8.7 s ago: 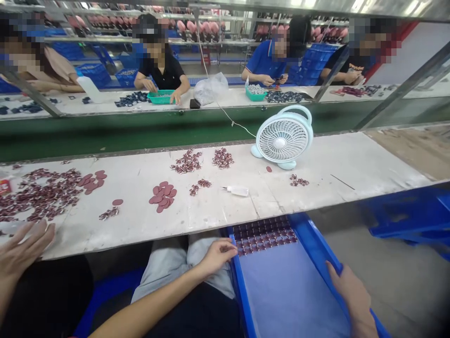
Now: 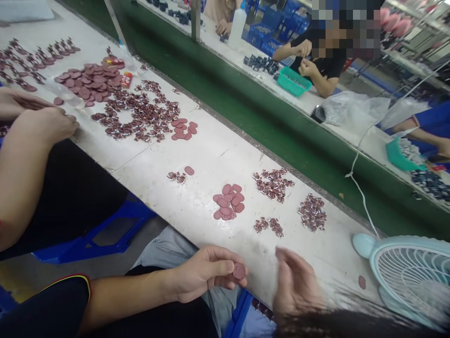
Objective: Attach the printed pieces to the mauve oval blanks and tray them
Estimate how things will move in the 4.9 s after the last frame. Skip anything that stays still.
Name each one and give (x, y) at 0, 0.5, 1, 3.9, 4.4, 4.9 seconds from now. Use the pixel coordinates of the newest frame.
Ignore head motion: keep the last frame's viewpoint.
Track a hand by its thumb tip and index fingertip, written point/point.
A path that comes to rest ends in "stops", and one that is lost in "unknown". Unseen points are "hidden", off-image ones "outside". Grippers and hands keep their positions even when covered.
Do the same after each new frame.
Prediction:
left hand: (238, 265)/(242, 267) (231, 264)/(234, 267) (236, 271)/(236, 273) (239, 293)/(241, 273) (215, 226)/(220, 227) (217, 218)/(218, 217)
right hand: (266, 249)/(260, 245) (249, 267)/(269, 244) (271, 277)/(277, 266) unknown

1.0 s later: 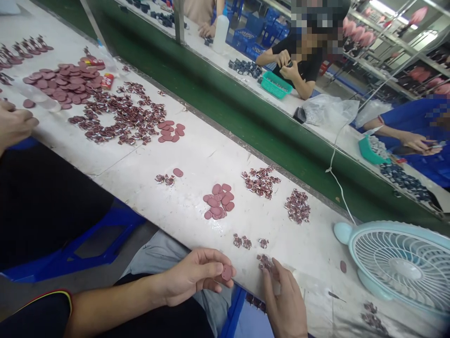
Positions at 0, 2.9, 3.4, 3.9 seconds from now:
left hand: (227, 268)/(228, 270) (231, 290)/(233, 270) (207, 227)/(212, 227) (208, 218)/(209, 217)

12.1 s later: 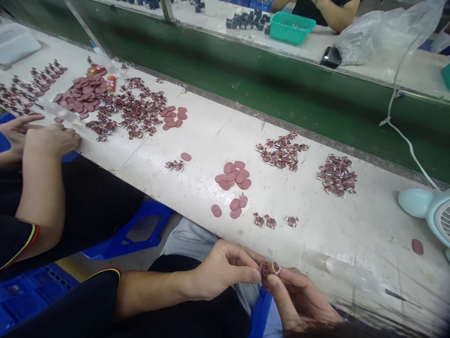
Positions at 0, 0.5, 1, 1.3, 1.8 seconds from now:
mauve oval blank: (266, 274) (287, 296) (300, 310) (276, 288) (275, 283)
small printed piece: (272, 269) (292, 296) (304, 314) (278, 287) (276, 283)
left hand: (266, 282)/(259, 277) (267, 292)/(262, 269) (220, 213)/(216, 210) (221, 212)/(211, 210) (214, 209)/(208, 208)

